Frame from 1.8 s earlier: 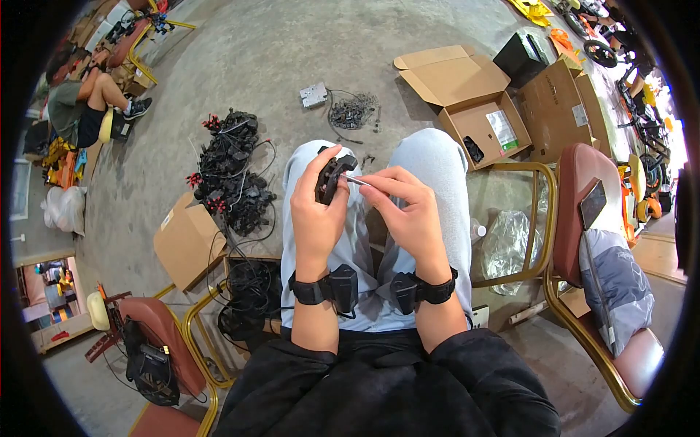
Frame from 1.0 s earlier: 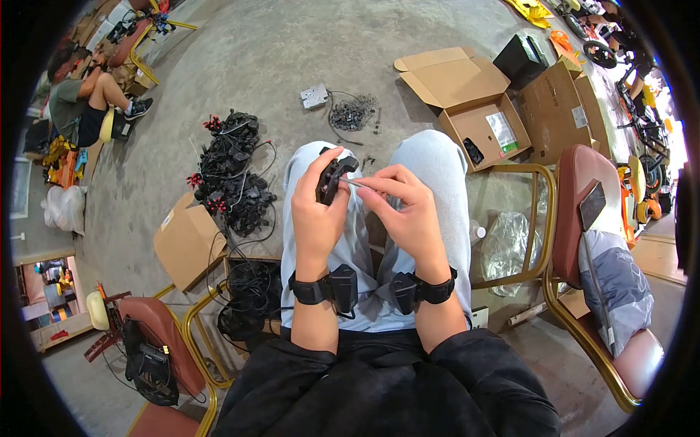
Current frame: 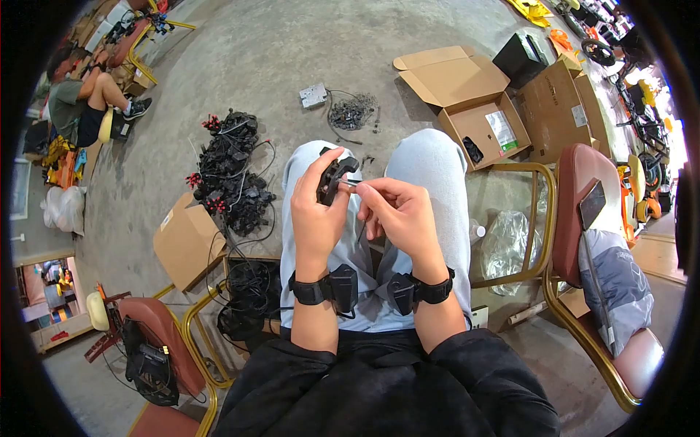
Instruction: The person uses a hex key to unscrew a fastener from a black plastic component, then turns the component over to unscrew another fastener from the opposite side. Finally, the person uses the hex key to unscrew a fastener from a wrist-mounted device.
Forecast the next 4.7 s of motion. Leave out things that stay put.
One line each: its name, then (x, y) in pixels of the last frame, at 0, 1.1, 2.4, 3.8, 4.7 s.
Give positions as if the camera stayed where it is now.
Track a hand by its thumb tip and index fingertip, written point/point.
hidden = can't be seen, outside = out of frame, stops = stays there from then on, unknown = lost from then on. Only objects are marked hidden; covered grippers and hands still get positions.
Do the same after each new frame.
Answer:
right hand: (361, 187)/(351, 190) (360, 199)/(355, 186) (361, 188)/(356, 175) stops

